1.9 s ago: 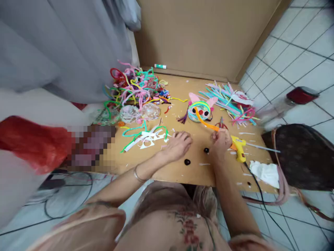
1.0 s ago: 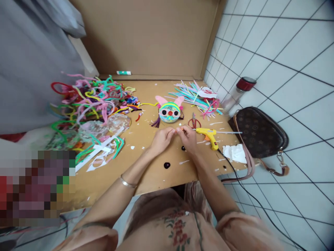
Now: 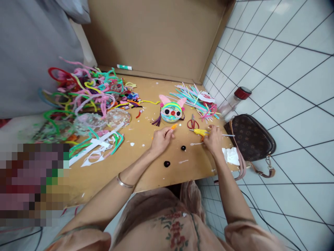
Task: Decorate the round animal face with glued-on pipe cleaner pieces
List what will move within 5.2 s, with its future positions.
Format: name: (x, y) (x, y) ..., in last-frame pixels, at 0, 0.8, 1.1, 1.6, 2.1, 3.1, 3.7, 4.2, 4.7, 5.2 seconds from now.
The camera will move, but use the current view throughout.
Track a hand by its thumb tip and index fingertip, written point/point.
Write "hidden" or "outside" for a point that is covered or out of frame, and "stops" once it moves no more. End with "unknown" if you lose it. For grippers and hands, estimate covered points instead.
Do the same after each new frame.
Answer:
orange pipe cleaner: (174, 128) (170, 123) (167, 132) (175, 135) (178, 135) (181, 133) (181, 134) (184, 133) (183, 131) (179, 128)
red-handled scissors: (193, 123) (199, 111) (190, 126) (188, 128) (194, 125) (194, 125) (193, 126) (200, 126) (201, 126) (204, 128)
left hand: (174, 129)/(174, 136) (171, 125)/(172, 130) (173, 123)/(173, 127) (181, 131)/(179, 138) (179, 136)/(181, 140) (180, 135)/(176, 145) (179, 136)/(174, 145) (179, 137)/(178, 143) (176, 131)/(177, 134) (171, 124)/(169, 119)
right hand: (207, 135)/(208, 126) (197, 108)/(197, 110) (189, 126)/(188, 121) (178, 130)/(189, 123) (183, 125)/(194, 121) (182, 128)/(192, 120) (181, 129)/(191, 123) (190, 126)/(199, 122) (191, 126)/(200, 123) (196, 125)/(206, 125)

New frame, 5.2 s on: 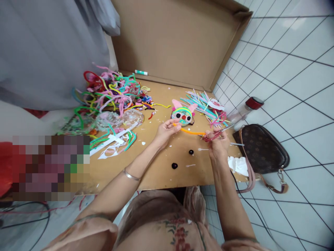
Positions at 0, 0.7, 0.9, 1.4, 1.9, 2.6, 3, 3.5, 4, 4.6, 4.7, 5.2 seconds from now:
orange pipe cleaner: (189, 132) (186, 136) (190, 140) (189, 135) (163, 134) (167, 137) (167, 137) (167, 138) (167, 137) (171, 138) (173, 139) (178, 136)
red-handled scissors: (215, 134) (213, 135) (208, 134) (203, 131) (181, 166) (176, 161) (174, 159) (174, 158) (174, 158) (180, 153) (182, 153) (191, 152)
left hand: (182, 128)/(180, 123) (175, 121)/(177, 124) (186, 133)/(187, 127) (188, 133)/(187, 137) (152, 114)/(154, 116) (155, 117)/(157, 120) (156, 117)/(157, 120) (156, 118)/(157, 121) (155, 120)/(156, 122) (159, 119)/(161, 122) (160, 119)/(162, 122) (192, 138)/(189, 140)
right hand: (206, 131)/(216, 131) (203, 132)/(212, 132) (197, 135)/(206, 132) (193, 132)/(201, 128) (188, 167)/(174, 170) (177, 160)/(169, 163) (175, 157)/(168, 161) (176, 158)/(168, 161) (176, 158)/(169, 162) (182, 148)/(173, 154) (182, 148)/(174, 153) (186, 147)/(184, 153)

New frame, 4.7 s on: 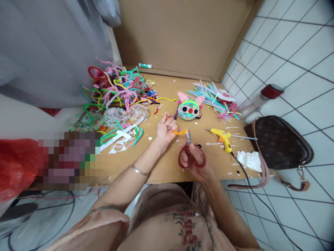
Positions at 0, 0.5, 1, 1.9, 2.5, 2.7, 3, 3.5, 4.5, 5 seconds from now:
orange pipe cleaner: (180, 133) (185, 130) (191, 134) (181, 121) (180, 121) (180, 125) (183, 130) (176, 118) (183, 123) (184, 123)
red-handled scissors: (190, 149) (199, 147) (203, 147) (204, 137) (183, 145) (183, 143) (186, 144) (180, 144) (206, 122) (206, 122)
left hand: (166, 113)/(168, 116) (200, 132)/(197, 134) (197, 135)/(199, 139) (188, 122)/(188, 122) (186, 116)/(184, 118) (187, 118)/(186, 120) (192, 122)/(187, 126) (180, 113)/(174, 118) (189, 120)/(183, 125) (189, 121)/(183, 125)
right hand: (190, 143)/(181, 148) (194, 142)/(191, 148) (203, 139)/(193, 146) (198, 142)/(202, 135) (184, 145)/(180, 147) (183, 144)/(181, 147) (186, 120)/(185, 124) (184, 147)/(182, 148) (218, 133)/(220, 128) (220, 133)/(223, 128)

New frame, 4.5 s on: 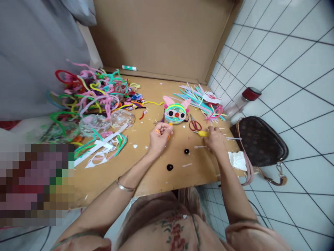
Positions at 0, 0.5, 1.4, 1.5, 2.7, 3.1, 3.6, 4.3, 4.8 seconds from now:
orange pipe cleaner: (169, 129) (170, 128) (171, 129) (172, 128) (172, 131) (172, 129) (171, 128) (171, 131) (177, 125)
red-handled scissors: (194, 124) (194, 124) (205, 126) (205, 127) (209, 122) (209, 122) (209, 122) hidden hidden
yellow hot glue gun: (205, 134) (205, 134) (205, 134) (205, 134) (205, 135) (205, 127) stops
left hand: (174, 126)/(169, 130) (175, 126)/(169, 130) (176, 127)/(170, 131) (177, 128)/(170, 131) (178, 128)/(172, 133) (178, 128)/(172, 133) (177, 128)/(172, 132) (174, 126)/(171, 131) (164, 120)/(168, 134)
right hand: (205, 135)/(207, 130) (207, 135)/(210, 130) (208, 124)/(205, 123) (209, 123)/(205, 123) (208, 145)/(209, 141) (210, 136)/(209, 132) (205, 134)/(210, 130) (176, 126)/(174, 127) (190, 117)/(188, 122)

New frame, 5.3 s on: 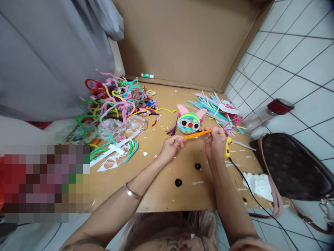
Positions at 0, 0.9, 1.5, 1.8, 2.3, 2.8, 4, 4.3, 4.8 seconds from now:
orange pipe cleaner: (197, 135) (186, 152) (188, 152) (189, 146) (192, 148) (193, 144) (189, 144) (187, 142) (184, 138)
orange pipe cleaner offcut: hidden (181, 164) (185, 161) (185, 159) (193, 160) (196, 159) (190, 159) stops
left hand: (184, 136)/(184, 144) (180, 132)/(180, 134) (186, 137)/(185, 140) (182, 134)/(183, 138) (185, 137)/(183, 143) (185, 140)/(183, 144) (183, 142)/(185, 141) (182, 141)/(182, 143) (180, 139)/(182, 138)
right hand: (214, 126)/(212, 131) (186, 141)/(186, 138) (182, 143)/(186, 144) (186, 140)/(185, 144) (186, 137)/(186, 141) (187, 137)/(187, 139) (185, 140)/(185, 144) stops

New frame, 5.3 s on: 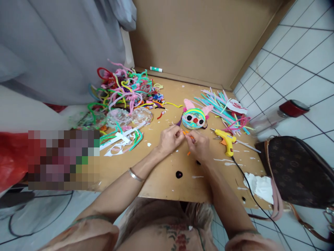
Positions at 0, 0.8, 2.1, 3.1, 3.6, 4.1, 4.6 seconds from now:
orange pipe cleaner: (186, 133) (190, 135) (188, 134) (195, 122) (197, 112) (197, 114) (196, 115)
left hand: (181, 133)/(182, 137) (182, 135)/(189, 128) (185, 136)/(186, 134) (184, 120)/(185, 123) (187, 111)/(187, 113) (186, 114)/(187, 115) (185, 115)/(185, 116)
right hand: (186, 135)/(185, 141) (187, 133)/(188, 139) (191, 134)/(189, 135) (209, 125)/(204, 126) (210, 117)/(205, 119) (207, 121)/(203, 121) (205, 121)/(203, 120)

